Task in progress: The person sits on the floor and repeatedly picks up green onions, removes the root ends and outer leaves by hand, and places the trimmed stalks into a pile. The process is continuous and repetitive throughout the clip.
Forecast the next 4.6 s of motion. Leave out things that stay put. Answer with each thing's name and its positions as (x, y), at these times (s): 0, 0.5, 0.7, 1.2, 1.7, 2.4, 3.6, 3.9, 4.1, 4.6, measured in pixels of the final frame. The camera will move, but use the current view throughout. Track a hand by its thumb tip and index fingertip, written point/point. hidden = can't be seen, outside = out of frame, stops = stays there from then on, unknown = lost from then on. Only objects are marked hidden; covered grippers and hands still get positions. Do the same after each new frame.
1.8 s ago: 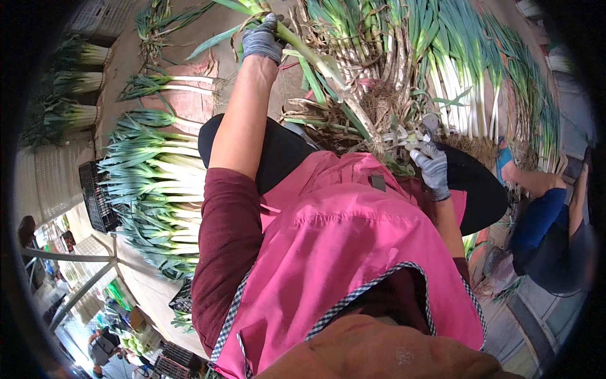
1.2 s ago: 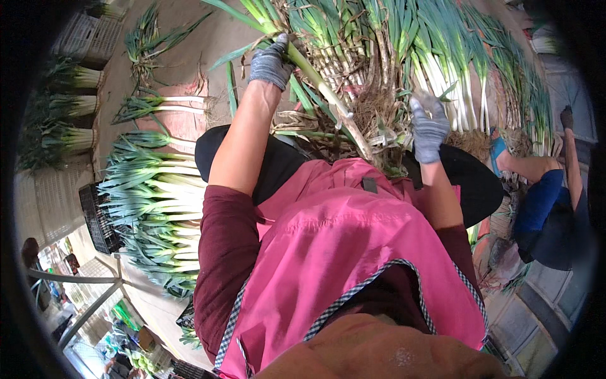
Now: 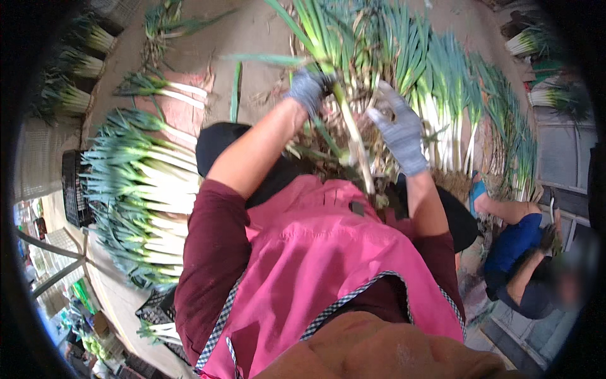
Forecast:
long green onion with splayed leaves: (338, 93) (309, 78) (287, 69) (293, 57) (295, 60) (328, 22) (273, 70) (277, 69) (279, 67) (288, 67)
left hand: (334, 71)/(329, 63) (308, 61)/(302, 54) (280, 49)/(274, 45) (281, 37)/(280, 34) (285, 34)/(287, 36) (343, 87)/(343, 83) (246, 21)/(248, 30) (255, 22)/(258, 30) (267, 25)/(266, 31) (269, 19)/(277, 25)
right hand: (369, 113)/(377, 90) (397, 140)/(398, 130) (395, 182)/(399, 171) (371, 207)/(372, 200) (339, 153)/(341, 151) (352, 150)/(347, 148) (383, 196)/(383, 175) (382, 181)/(381, 174) (411, 146)/(414, 143) (328, 162)/(333, 138)

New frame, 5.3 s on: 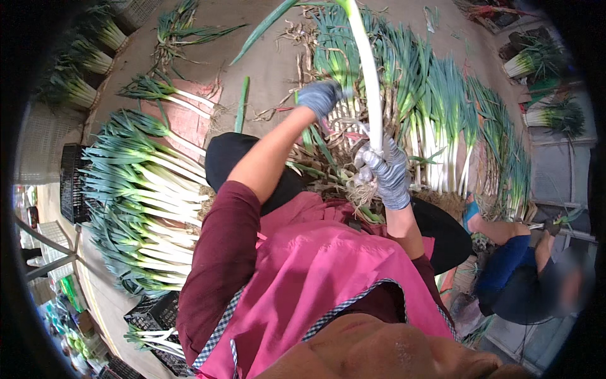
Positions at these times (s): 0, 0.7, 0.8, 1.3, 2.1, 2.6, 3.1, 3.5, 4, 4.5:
long green onion with splayed leaves: (360, 33) (311, 80) (309, 84) (281, 69) (220, 24) (172, 163) hidden hidden hidden hidden
left hand: (352, 93)/(334, 92) (307, 44)/(309, 50) (301, 42)/(302, 49) (253, 31)/(254, 35) (231, 13)/(236, 17) (217, 163)/(213, 170) (229, 167)/(225, 167) (153, 66)/(184, 64) (310, 65)/(316, 71) (348, 69)/(352, 76)
right hand: (367, 153)/(367, 132) (343, 141)/(325, 132) (349, 156)/(339, 148) (380, 232)/(381, 219) (339, 144)/(336, 127) (377, 185)/(376, 179) (376, 188)/(375, 183) (393, 152)/(393, 147) (378, 133)/(385, 133) (367, 144)/(366, 142)

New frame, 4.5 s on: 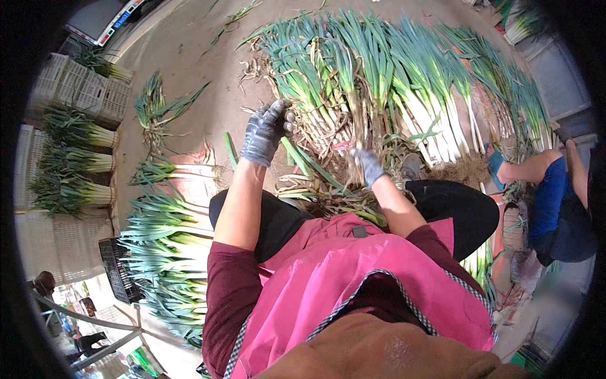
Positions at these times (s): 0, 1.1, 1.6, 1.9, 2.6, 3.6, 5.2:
green onion with thick white stalk: (353, 102) (309, 130) (270, 125) (270, 129) (255, 123) (267, 118) (291, 118)
left hand: (279, 102)/(290, 104) (294, 108)/(292, 107) (246, 102)/(244, 99) (233, 103)/(228, 100) (250, 92)/(253, 100) (264, 94)/(270, 101) (275, 97)/(277, 104)
right hand: (352, 149)/(351, 148) (315, 134)/(317, 121) (348, 185)/(346, 171) (383, 203)/(390, 182) (334, 172)/(318, 170) (327, 181)/(327, 171) (347, 202)/(353, 191)

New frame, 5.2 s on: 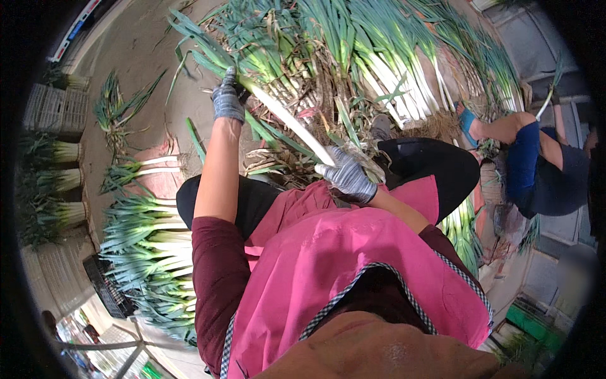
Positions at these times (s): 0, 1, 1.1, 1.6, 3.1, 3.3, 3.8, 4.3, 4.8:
green onion with thick white stalk: (252, 87) (231, 102) (233, 115) (148, 112) (172, 228) hidden hidden hidden hidden
green onion with curved white stalk: hidden hidden hidden hidden hidden hidden hidden (326, 61) (273, 61)
left hand: (233, 69)/(236, 76) (224, 69)/(223, 73) (232, 83)/(232, 89) (134, 101)/(141, 105) (220, 211)/(218, 208) (215, 194)/(210, 191) (234, 125)/(217, 97) (262, 137)/(253, 124) (259, 68)/(268, 68)
right hand: (320, 167)/(325, 155) (300, 164)/(297, 161) (307, 174)/(304, 168) (291, 152)/(292, 141) (323, 162)/(322, 150) (324, 140)/(325, 125) (304, 110)/(311, 101) (333, 105)/(336, 103) (335, 145)/(334, 134)

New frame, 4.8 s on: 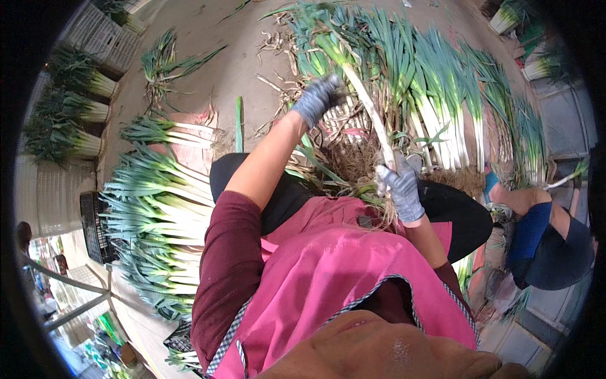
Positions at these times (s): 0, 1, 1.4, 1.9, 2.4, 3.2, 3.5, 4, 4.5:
green onion with curved white stalk: (350, 74) (331, 103) (315, 97) (294, 82) (310, 51) (293, 59) (288, 60) (338, 46) (291, 80)
left hand: (335, 76)/(340, 79) (327, 80)/(326, 81) (311, 70)/(315, 74) (279, 57)/(281, 58) (322, 75)/(325, 67) (281, 53)/(293, 51) (276, 52)/(288, 50) (335, 190)/(335, 187) (273, 43)/(277, 52)
right hand: (381, 168)/(382, 159) (338, 99)/(337, 96) (346, 151)/(349, 144) (358, 167)/(362, 148) (360, 143)/(342, 145) (349, 151)/(332, 153) (353, 153)/(336, 153) (380, 141)/(371, 137) (362, 147)/(339, 159)

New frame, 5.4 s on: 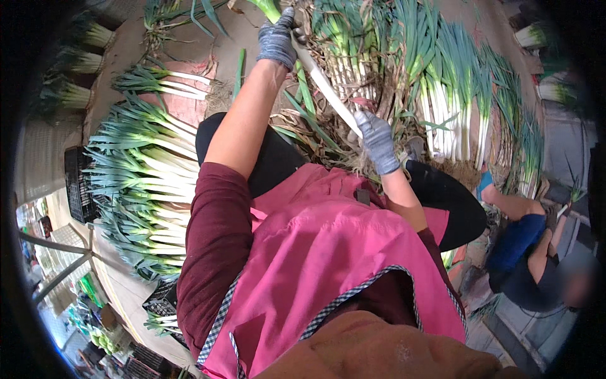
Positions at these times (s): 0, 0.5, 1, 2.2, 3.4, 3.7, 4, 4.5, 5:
green onion with curved white stalk: (296, 45) (297, 50) (296, 35) (452, 109) hidden hidden hidden hidden hidden
green onion with dry brown skin: hidden hidden hidden hidden (387, 78) (389, 77) (390, 71) (404, 45) (351, 55)
left hand: (290, 9)/(290, 15) (292, 9)/(284, 12) (282, 7)/(288, 13) (340, 106)/(336, 101) (307, 133)/(313, 108) (301, 136)/(300, 110) (314, 131)/(319, 108) (385, 41)/(379, 33) (351, 39)/(355, 45)
right hand: (356, 113)/(353, 119) (363, 118)/(363, 118) (346, 142)/(347, 132) (444, 151)/(446, 149) (392, 103)/(397, 99) (392, 103)/(391, 104) (385, 99)/(383, 101) (385, 120)/(401, 106) (358, 52)/(352, 52)

